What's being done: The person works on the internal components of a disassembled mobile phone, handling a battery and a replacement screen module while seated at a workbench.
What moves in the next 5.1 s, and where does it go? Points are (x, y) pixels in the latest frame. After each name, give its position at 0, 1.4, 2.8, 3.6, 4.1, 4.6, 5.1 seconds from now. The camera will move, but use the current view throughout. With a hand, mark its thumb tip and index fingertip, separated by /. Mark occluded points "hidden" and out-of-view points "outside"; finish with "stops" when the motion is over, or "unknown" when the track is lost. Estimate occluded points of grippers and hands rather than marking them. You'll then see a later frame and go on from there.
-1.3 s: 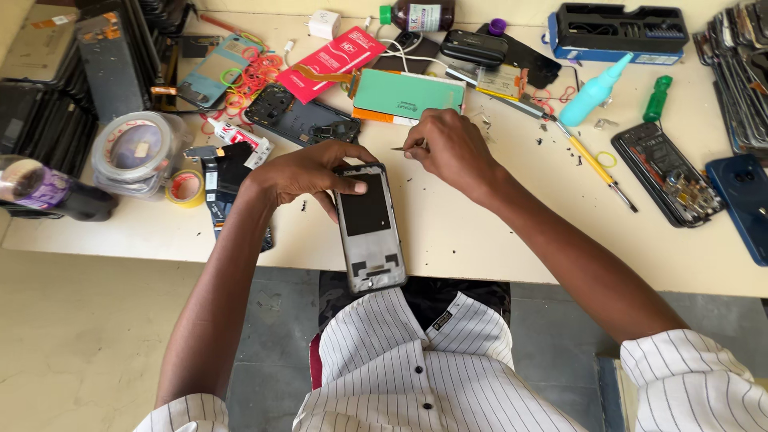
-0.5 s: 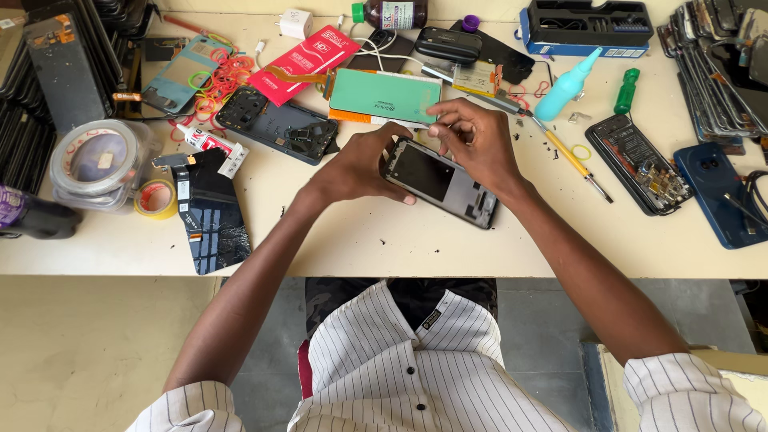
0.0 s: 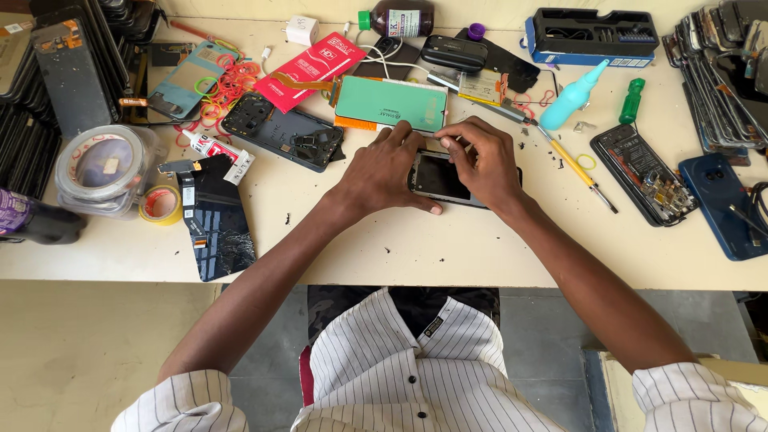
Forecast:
small thin metal blade: (427, 134) (417, 186) (423, 187) (417, 189) (413, 190) (416, 187) (417, 185)
left hand: (436, 217)/(421, 143) (411, 212)/(410, 152) (407, 215)/(412, 146) (408, 215)/(406, 155) stops
right hand: (446, 139)/(439, 135) (423, 191)/(420, 181) (424, 192)/(424, 184) (419, 203)/(418, 193) (414, 192)/(415, 185) (421, 190)/(416, 181) (422, 186)/(418, 177)

